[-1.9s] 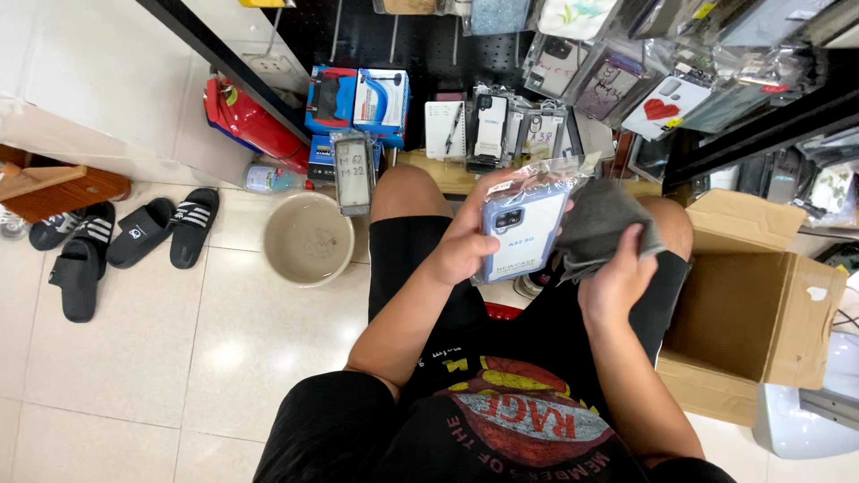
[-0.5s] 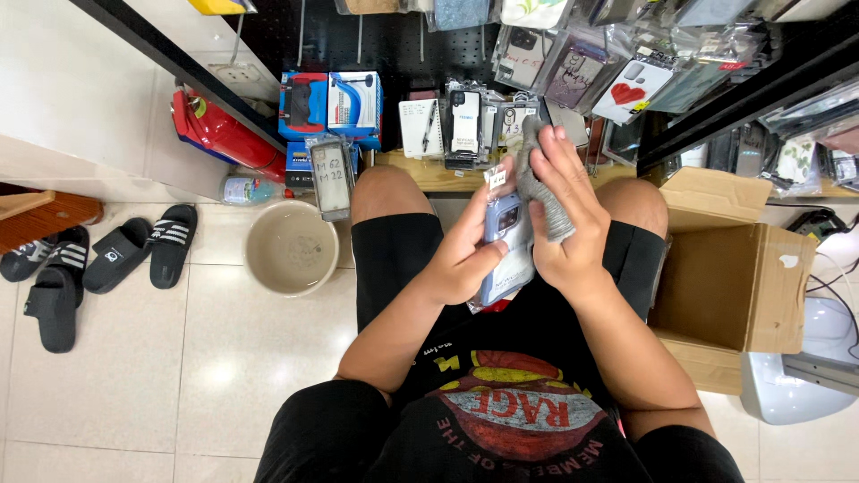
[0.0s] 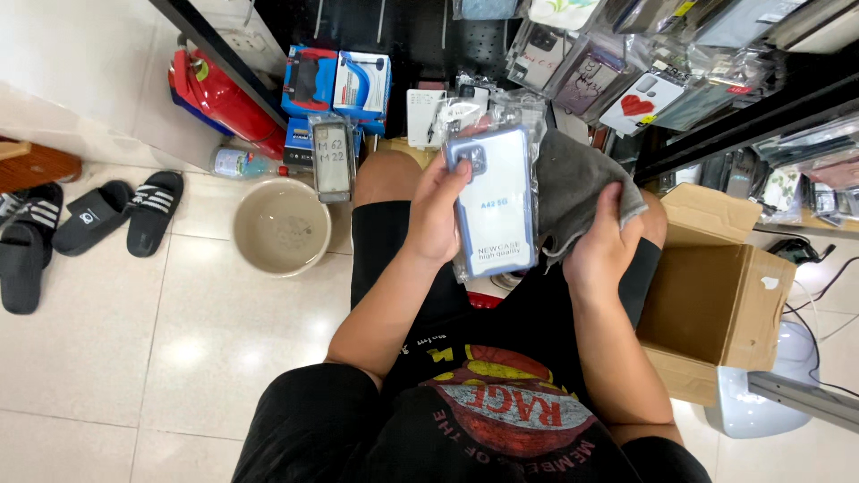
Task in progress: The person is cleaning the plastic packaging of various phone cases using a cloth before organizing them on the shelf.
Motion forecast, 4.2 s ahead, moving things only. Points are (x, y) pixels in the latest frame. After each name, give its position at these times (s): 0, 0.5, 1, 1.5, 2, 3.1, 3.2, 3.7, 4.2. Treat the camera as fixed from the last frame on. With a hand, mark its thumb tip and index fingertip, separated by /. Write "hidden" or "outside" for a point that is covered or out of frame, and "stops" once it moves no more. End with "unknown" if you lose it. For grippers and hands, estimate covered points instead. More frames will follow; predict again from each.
blue-edged phone case in plastic bag: (494, 201) (485, 197) (435, 170) (472, 168) (471, 171) (465, 149) (464, 149) (495, 156) (529, 139)
gray cleaning cloth: (577, 190) (520, 217) (516, 242) (602, 189) (562, 224) (533, 234) (550, 220) (496, 238) (528, 198)
left hand: (471, 160)/(485, 144) (459, 173)/(480, 152) (377, 146)/(392, 116) (474, 184)/(458, 133) (471, 186)/(461, 144) (435, 143)/(477, 113) (433, 150)/(459, 106) (451, 165)/(515, 160) (480, 192)/(523, 171)
right hand: (605, 187)/(625, 187) (513, 213)/(523, 168) (505, 241)/(509, 213) (610, 182)/(626, 162) (550, 207)/(569, 178) (537, 244)/(539, 207) (574, 222)/(573, 213) (464, 288)/(450, 249) (475, 256)/(490, 187)

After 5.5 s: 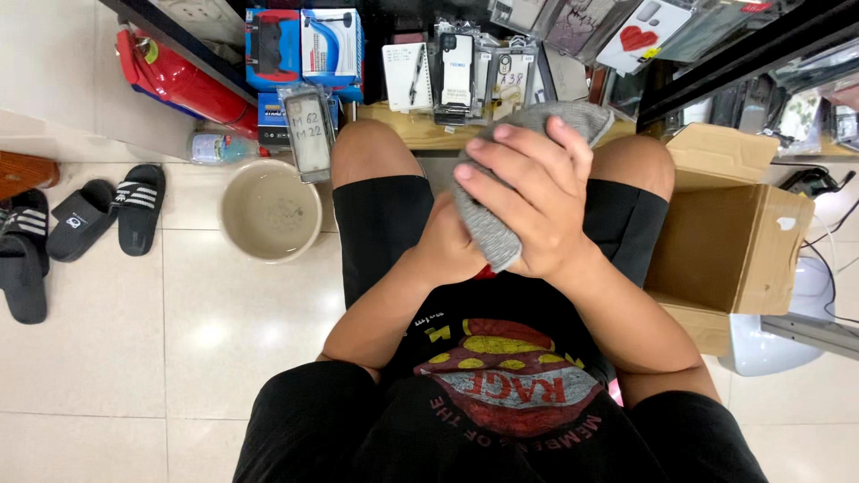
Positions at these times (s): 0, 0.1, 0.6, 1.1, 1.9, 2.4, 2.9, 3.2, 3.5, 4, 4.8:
blue-edged phone case in plastic bag: (502, 245) (502, 255) (496, 183) (492, 193) (407, 141) (462, 169) (498, 190) (453, 160) (465, 166) (450, 150) (498, 190)
gray cleaning cloth: (517, 174) (531, 169) (601, 137) (598, 144) (540, 216) (520, 210) (578, 154) (536, 191) (531, 200) (497, 215) (584, 131)
left hand: (498, 215)/(510, 197) (492, 211)/(506, 203) (495, 176)/(505, 132) (480, 178)/(493, 119) (361, 107)/(361, 93) (436, 149)/(438, 119) (492, 153)/(499, 141) (422, 106)/(428, 131) (421, 130)/(497, 110) (414, 117)/(449, 89) (487, 164)/(461, 82)
right hand: (468, 227)/(455, 174) (480, 219)/(478, 163) (649, 118)/(657, 113) (636, 147)/(638, 83) (561, 222)/(552, 192) (524, 195)/(522, 162) (572, 127)/(579, 96) (507, 178)/(509, 182) (505, 184)/(506, 186) (462, 282)/(466, 237) (580, 115)/(578, 100)

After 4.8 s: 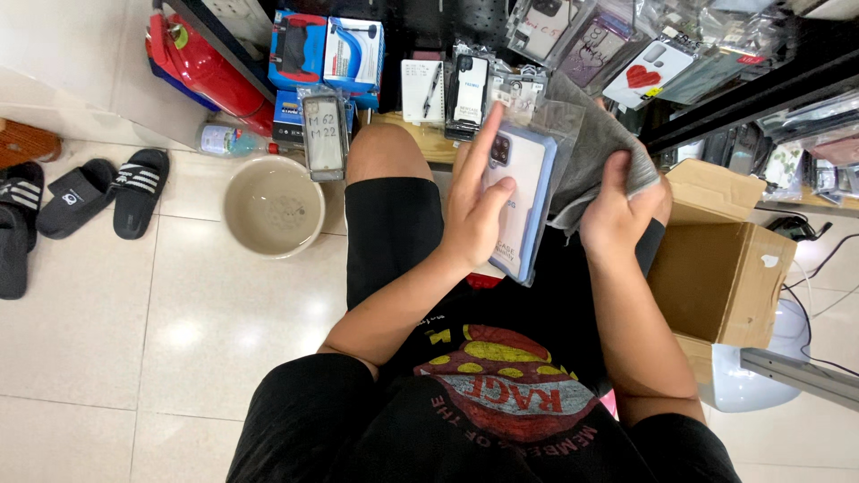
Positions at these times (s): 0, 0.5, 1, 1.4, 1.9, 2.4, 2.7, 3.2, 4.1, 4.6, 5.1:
blue-edged phone case in plastic bag: (518, 199) (510, 156) (509, 163) (513, 163) (511, 159) (468, 174) (507, 169) (284, 74) (318, 118) (313, 125) (313, 125)
gray cleaning cloth: (597, 154) (571, 176) (565, 180) (561, 182) (568, 183) (554, 182) (554, 179) (546, 179) (544, 181) (578, 156) (559, 149)
left hand: (511, 173)/(493, 96) (492, 161)/(476, 118) (489, 160)/(484, 123) (502, 166)/(493, 129) (489, 143)/(484, 117) (454, 136)/(538, 118) (490, 148)/(501, 133) (257, 68)/(245, 49) (333, 139)/(303, 105) (381, 73)/(368, 45) (552, 126)/(538, 117)
right hand: (596, 139)/(594, 126) (598, 157)/(588, 154) (599, 159)/(583, 156) (595, 159)/(579, 156) (596, 159)/(579, 156) (591, 159)/(576, 159) (593, 157)/(579, 156) (580, 157)/(575, 149) (578, 156)/(566, 162) (618, 147)/(584, 136) (565, 171)/(560, 169)

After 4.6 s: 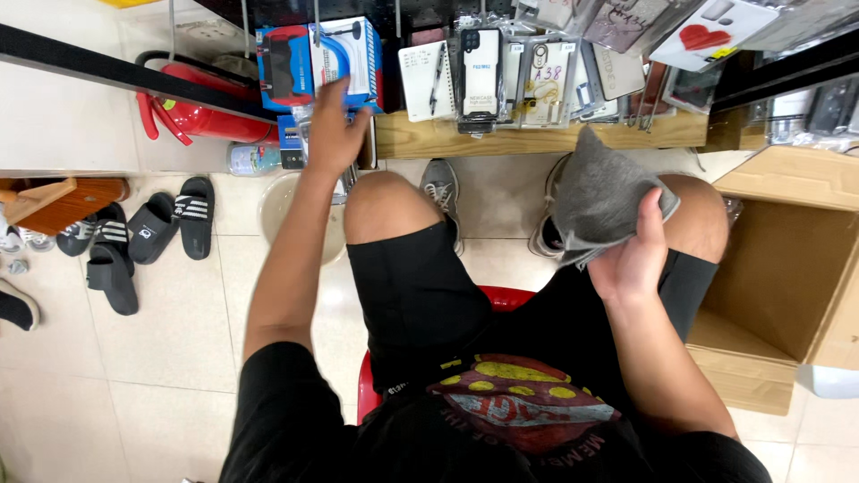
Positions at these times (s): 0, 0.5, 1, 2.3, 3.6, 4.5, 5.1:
gray cleaning cloth: (604, 199) (576, 199) (620, 194) (632, 195) (606, 265) (469, 361) (481, 333)
black-edged phone case in plastic bag: (479, 74) (479, 74) (479, 66) (466, 89) (518, 223) (540, 162) (479, 221)
left hand: (368, 107)/(350, 77) (556, 192)/(538, 179) (503, 114)/(491, 117) (458, 103)/(442, 103) (486, 285)/(506, 204) (473, 292)/(518, 248) (395, 281)/(441, 230)
right hand: (655, 194)/(615, 164) (592, 211)/(585, 206) (640, 182)/(655, 163) (665, 175)/(676, 161) (580, 260)/(607, 273) (470, 350)/(491, 333) (462, 369)/(460, 324)

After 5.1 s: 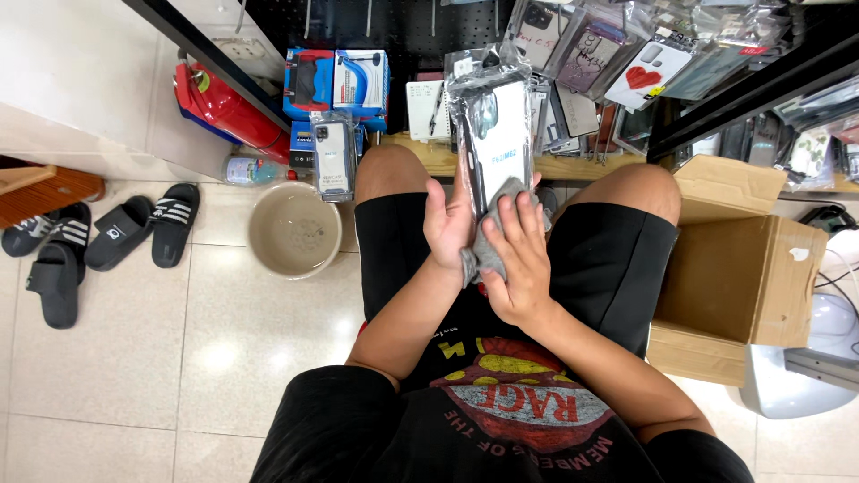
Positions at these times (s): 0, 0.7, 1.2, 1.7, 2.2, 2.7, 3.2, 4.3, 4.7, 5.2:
gray cleaning cloth: (501, 228) (524, 189) (488, 228) (501, 212) (519, 177) (548, 173) (502, 211) (582, 205) (570, 218) (552, 204)
black-edged phone case in plastic bag: (497, 148) (539, 112) (491, 143) (521, 137) (555, 122) (511, 192) (489, 149) (493, 178) (482, 166) (507, 177)
left hand: (429, 181)/(474, 134) (479, 214)/(526, 168) (420, 170)/(470, 128) (457, 179)/(521, 166) (446, 195)/(514, 199) (510, 238)/(506, 160) (475, 190)/(465, 128) (521, 209)/(502, 166) (509, 198)/(488, 158) (532, 214)/(529, 195)
right hand: (481, 268)/(483, 220) (520, 200)/(534, 141) (475, 251)/(475, 205) (484, 243)/(482, 184) (492, 225)/(476, 166) (554, 173)/(568, 114) (492, 228)/(504, 185) (583, 193)/(571, 179) (581, 205)/(565, 196) (557, 209)/(567, 167)

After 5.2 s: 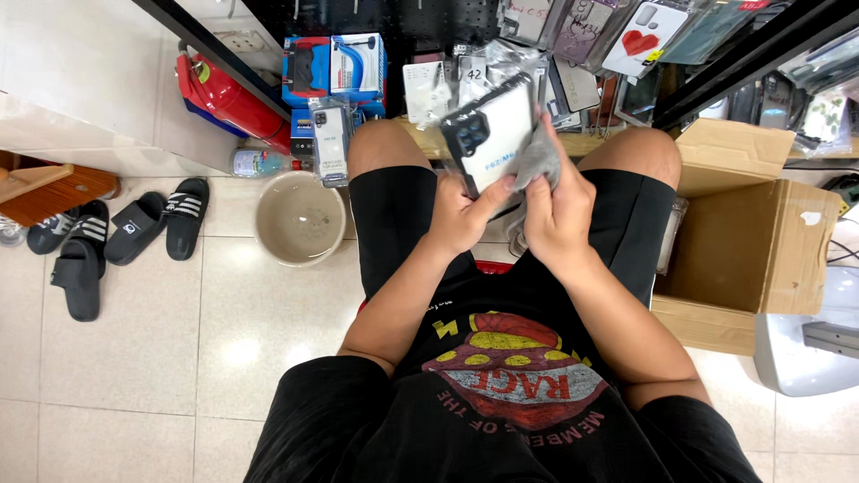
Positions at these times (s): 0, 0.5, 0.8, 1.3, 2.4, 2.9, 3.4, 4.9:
gray cleaning cloth: (536, 164) (579, 141) (577, 143) (495, 169) (560, 137) (513, 165) (474, 153) (495, 147)
black-edged phone case in plastic bag: (491, 141) (518, 179) (497, 181) (481, 251) (497, 201) (483, 169) (493, 172) (488, 233)
left hand: (518, 177)/(514, 159) (516, 205)/(525, 171) (496, 185)/(480, 133) (510, 209)/(515, 188) (496, 194)/(490, 108) (443, 144)/(481, 135) (455, 147)/(518, 141) (499, 193)/(502, 160)
right hand: (541, 170)/(548, 125) (581, 116)/(569, 126) (622, 125)/(597, 110) (488, 195)/(456, 153) (572, 134)/(554, 129) (530, 174)/(507, 180) (484, 179)/(457, 132) (490, 173)/(459, 134)

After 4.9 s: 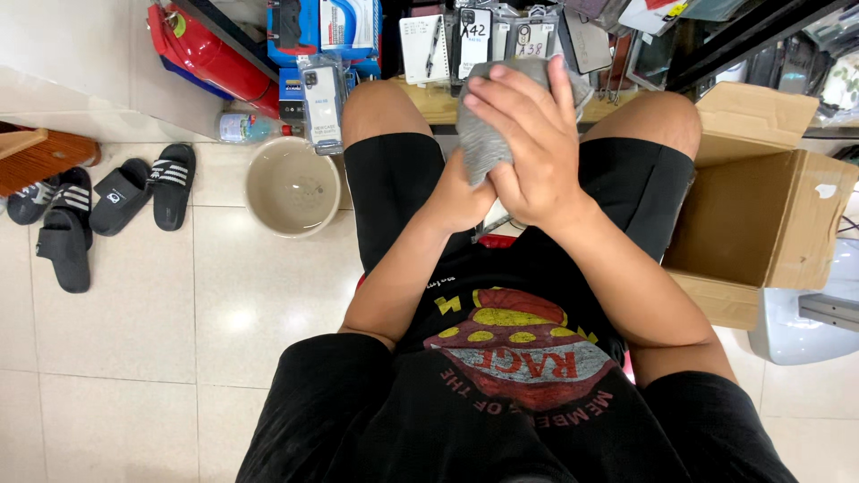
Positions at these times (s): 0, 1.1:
gray cleaning cloth: (507, 114) (541, 130)
black-edged phone case in plastic bag: (494, 208) (499, 156)
left hand: (507, 165)/(512, 128) (488, 147)/(504, 96)
right hand: (500, 144)/(467, 99) (548, 139)/(544, 134)

